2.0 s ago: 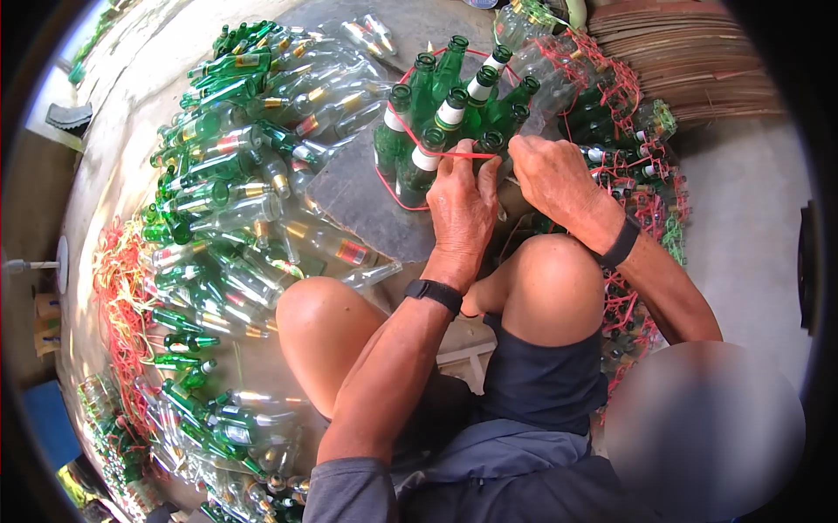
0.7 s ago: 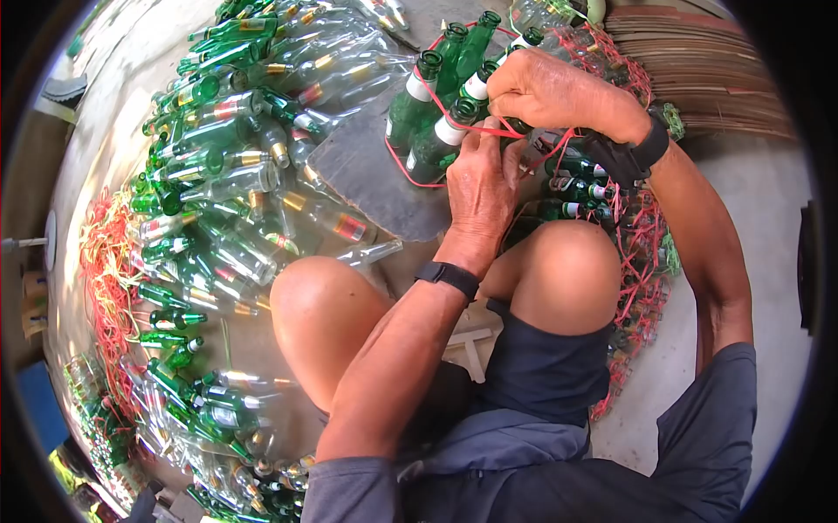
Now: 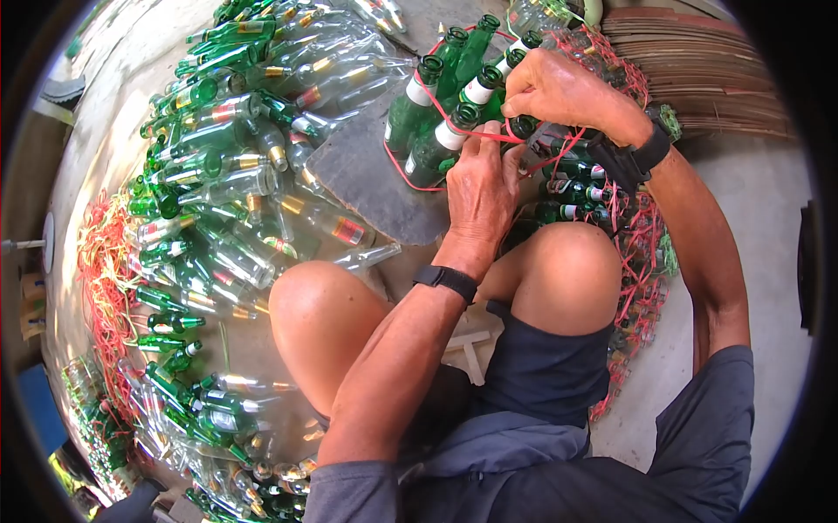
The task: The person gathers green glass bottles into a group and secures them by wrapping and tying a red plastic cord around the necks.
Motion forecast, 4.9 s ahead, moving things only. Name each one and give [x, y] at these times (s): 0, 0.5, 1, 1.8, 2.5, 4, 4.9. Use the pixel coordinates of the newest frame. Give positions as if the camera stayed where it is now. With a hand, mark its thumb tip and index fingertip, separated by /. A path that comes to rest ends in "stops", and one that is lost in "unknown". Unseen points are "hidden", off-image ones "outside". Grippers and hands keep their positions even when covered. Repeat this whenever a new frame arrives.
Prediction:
red plastic cord: [490, 136] [490, 136] [494, 136] [496, 137] [494, 138] [504, 150] [491, 142]
left hand: [517, 149]/[500, 123] [519, 151]/[499, 125] [519, 150]/[499, 125] [518, 149]/[499, 122] [504, 159]/[493, 146] [496, 154]/[490, 153] [480, 145]/[463, 156]
right hand: [513, 111]/[521, 107] [535, 110]/[543, 118] [548, 138]/[551, 139] [543, 163]/[546, 160] [523, 196]/[527, 192] [603, 364]/[594, 373] [557, 139]/[542, 132]

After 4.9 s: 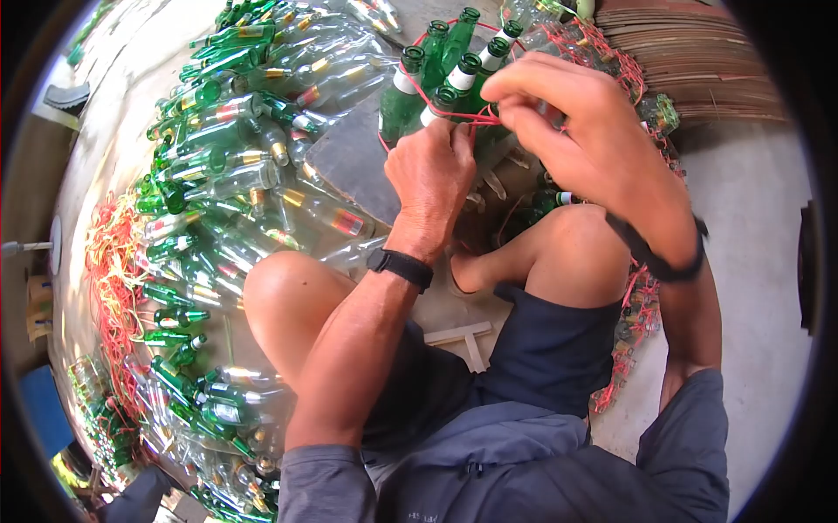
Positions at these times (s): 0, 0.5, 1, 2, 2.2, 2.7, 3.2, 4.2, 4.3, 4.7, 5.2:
left hand: [463, 127]/[449, 139] [454, 121]/[441, 140] [450, 124]/[441, 138] [460, 119]/[461, 139] [463, 119]/[464, 138] [465, 120]/[469, 141] [468, 120]/[472, 137] [461, 131]/[470, 139] [463, 128]/[472, 134] [454, 133]/[466, 138] [451, 131]/[465, 141]
right hand: [521, 104]/[506, 99] [482, 109]/[472, 114] [489, 114]/[482, 115] [507, 68]/[507, 58] [500, 58]/[506, 44] [485, 46]/[490, 43] [473, 45]/[475, 45] [465, 52]/[466, 59] [466, 54]/[466, 62] [484, 59]/[483, 66] [484, 115]/[473, 54]

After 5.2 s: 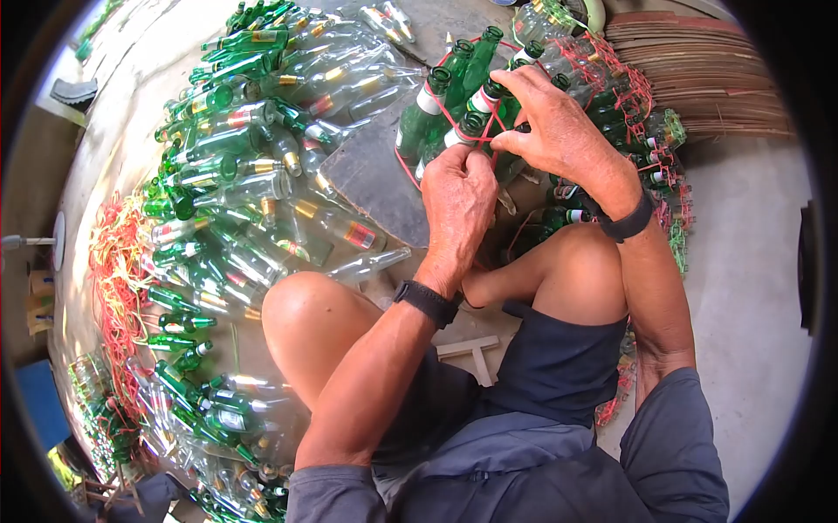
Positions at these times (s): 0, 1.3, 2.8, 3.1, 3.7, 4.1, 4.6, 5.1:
bundle of green glass bottles: [467, 107] [489, 108] hidden [500, 113] [501, 110] [496, 110] [485, 109] [473, 109]
red plastic cord: [482, 139] [506, 131] [486, 131] [487, 131] [492, 126] [492, 126] [487, 124] [470, 129]
left hand: [474, 154]/[486, 164] [484, 127]/[473, 137] [460, 105]/[451, 111] [461, 107]/[453, 104] [456, 113]/[462, 126] [451, 114]/[456, 121] [447, 119]/[449, 124] [449, 119]/[444, 122]

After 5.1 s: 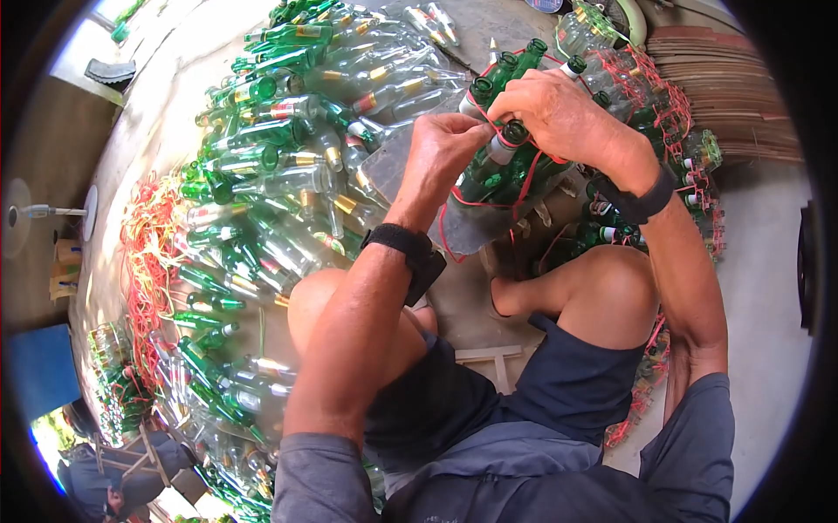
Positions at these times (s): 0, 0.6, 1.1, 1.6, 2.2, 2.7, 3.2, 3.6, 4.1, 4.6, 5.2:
bundle of green glass bottles: [513, 128] [513, 128] [513, 128] [513, 128] [513, 128] [513, 128] [513, 128] [521, 122] [529, 118] [543, 118] [554, 112]
red plastic cord: [511, 141] [510, 141] [507, 126] [519, 118] [521, 114] [522, 117] [521, 114] [519, 113] [519, 113] [524, 110] [530, 117]
left hand: [490, 129]/[486, 132] [487, 123]/[479, 132] [490, 119]/[482, 130] [497, 115]/[497, 125] [496, 117]/[501, 125] [494, 122]/[498, 131] [488, 117]/[479, 124] [478, 115]/[466, 120] [469, 103]/[466, 94] [477, 92]/[497, 82] [504, 83]/[490, 77]
right hand: [524, 112]/[503, 112] [530, 119]/[501, 125] [522, 102]/[527, 101] [541, 105]/[567, 96] [549, 88]/[570, 88] [549, 87]/[556, 87] [553, 108]/[565, 116] [543, 152]/[560, 146] [543, 155]/[560, 148] [545, 157]/[562, 149] [548, 160]/[564, 156]

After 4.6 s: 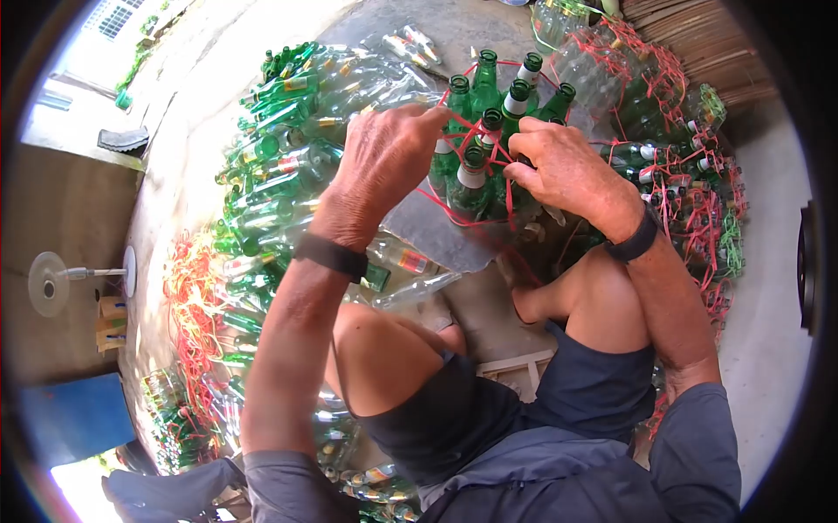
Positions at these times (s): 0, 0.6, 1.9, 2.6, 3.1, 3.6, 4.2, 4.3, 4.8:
red plastic cord: [477, 132] [485, 136] [485, 141] [495, 147] [507, 149] [510, 153] [507, 161] stops
left hand: [427, 128]/[444, 112] [451, 112]/[436, 109] [451, 104]/[434, 109] [460, 148]/[442, 175] [482, 175]/[478, 198] [482, 172]/[477, 194] [521, 162]/[524, 173] [523, 161]/[525, 170] [524, 172]/[523, 175]
right hand: [512, 170]/[528, 158] [516, 173]/[530, 164] [521, 177]/[529, 161] [549, 134]/[540, 124] [564, 121]/[554, 102] [537, 176]/[537, 146] [561, 131]/[541, 112] [559, 125]/[539, 108] [562, 127]/[542, 104]

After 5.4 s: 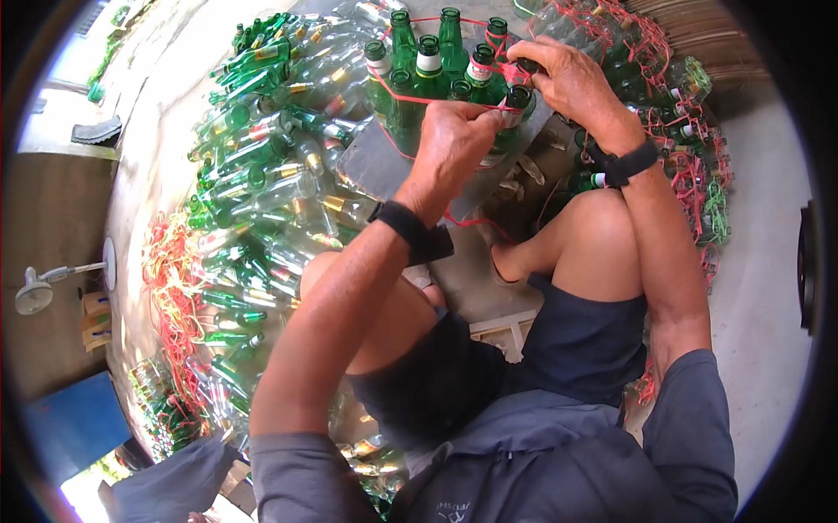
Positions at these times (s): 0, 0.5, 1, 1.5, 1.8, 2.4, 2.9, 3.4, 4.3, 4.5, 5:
left hand: [501, 115]/[498, 120] [485, 134]/[497, 117] [504, 118]/[505, 123] [494, 114]/[495, 114] [489, 111]/[488, 113] [484, 115]/[478, 127] [482, 120]/[482, 128] [480, 120]/[481, 131] [485, 107]/[492, 114] stops
right hand: [534, 71]/[513, 51] [533, 71]/[513, 51] [534, 76]/[513, 54] [537, 77]/[516, 53] [528, 69]/[507, 66] [501, 102]/[491, 109] [504, 104]/[498, 114] [508, 99]/[499, 98] [519, 48]/[527, 39] [505, 47]/[514, 40] [484, 36]/[489, 29]

